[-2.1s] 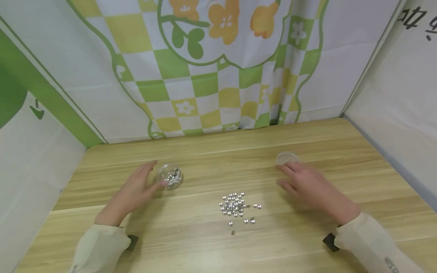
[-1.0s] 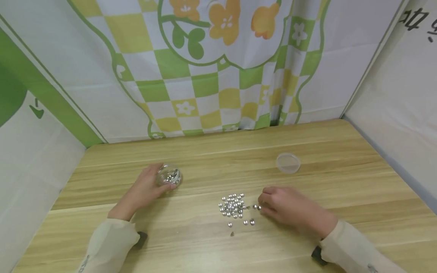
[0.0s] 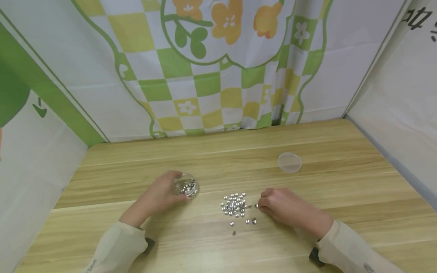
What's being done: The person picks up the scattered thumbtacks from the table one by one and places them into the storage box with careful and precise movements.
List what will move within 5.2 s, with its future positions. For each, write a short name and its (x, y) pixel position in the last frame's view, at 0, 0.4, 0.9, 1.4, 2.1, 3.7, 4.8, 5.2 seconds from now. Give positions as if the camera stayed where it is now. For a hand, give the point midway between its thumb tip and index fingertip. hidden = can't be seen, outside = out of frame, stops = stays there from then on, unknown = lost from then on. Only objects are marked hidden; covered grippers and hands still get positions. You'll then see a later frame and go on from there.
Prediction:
clear round storage box: (186, 187) (192, 191) (200, 195) stops
silver thumbtack: (257, 206) (257, 206) (257, 206) hidden hidden (257, 205) (245, 193) (210, 187)
left hand: (180, 185) (186, 189) (193, 193) stops
right hand: (254, 208) (255, 207) (254, 206) (217, 192) (188, 186) (252, 204) (234, 193) (205, 187)

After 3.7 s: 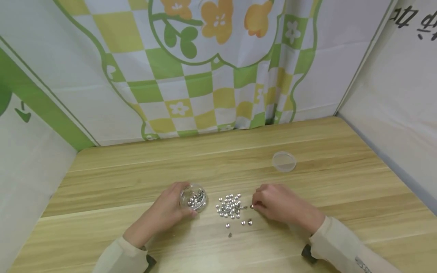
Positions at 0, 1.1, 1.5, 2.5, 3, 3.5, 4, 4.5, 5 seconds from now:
silver thumbtack: (252, 206) (240, 194) (204, 189) hidden hidden hidden hidden hidden hidden
right hand: (247, 205) (228, 195) (199, 189) (186, 187) (213, 186) (233, 191) (234, 194) (224, 186) (187, 191)

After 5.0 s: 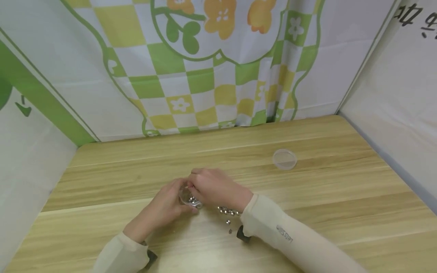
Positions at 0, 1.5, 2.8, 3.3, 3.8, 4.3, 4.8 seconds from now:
right hand: (188, 188) (239, 201) (193, 191) (179, 190) (193, 191) (236, 209) (244, 218)

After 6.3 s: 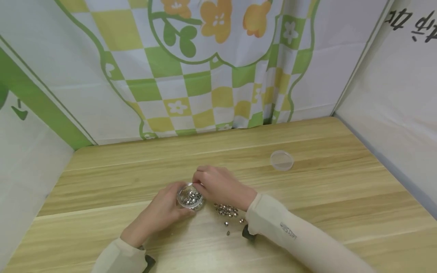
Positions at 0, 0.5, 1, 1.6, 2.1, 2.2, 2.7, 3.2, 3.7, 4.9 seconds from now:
right hand: (190, 185) (188, 184) (215, 195) (235, 214) (237, 217) (236, 216) (201, 196) (185, 185) (189, 185) (236, 218)

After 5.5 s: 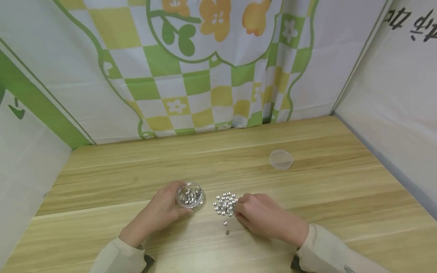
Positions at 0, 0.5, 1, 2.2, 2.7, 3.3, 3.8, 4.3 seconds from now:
right hand: (233, 214) (198, 193) (182, 186) (220, 226) (224, 233) (202, 200) (185, 183) (189, 183)

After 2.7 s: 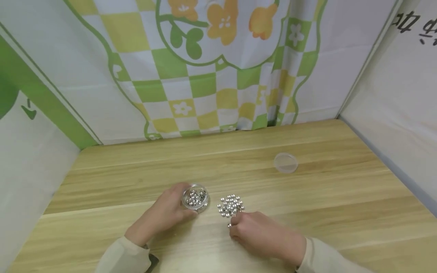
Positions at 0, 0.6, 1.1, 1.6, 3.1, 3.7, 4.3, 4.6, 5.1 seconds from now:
silver thumbtack: (238, 197) hidden hidden hidden (233, 192) (197, 187) hidden hidden hidden
right hand: (229, 235) (207, 201) (190, 185) (194, 184) (226, 191) (192, 184) (201, 183) (212, 187) (219, 199)

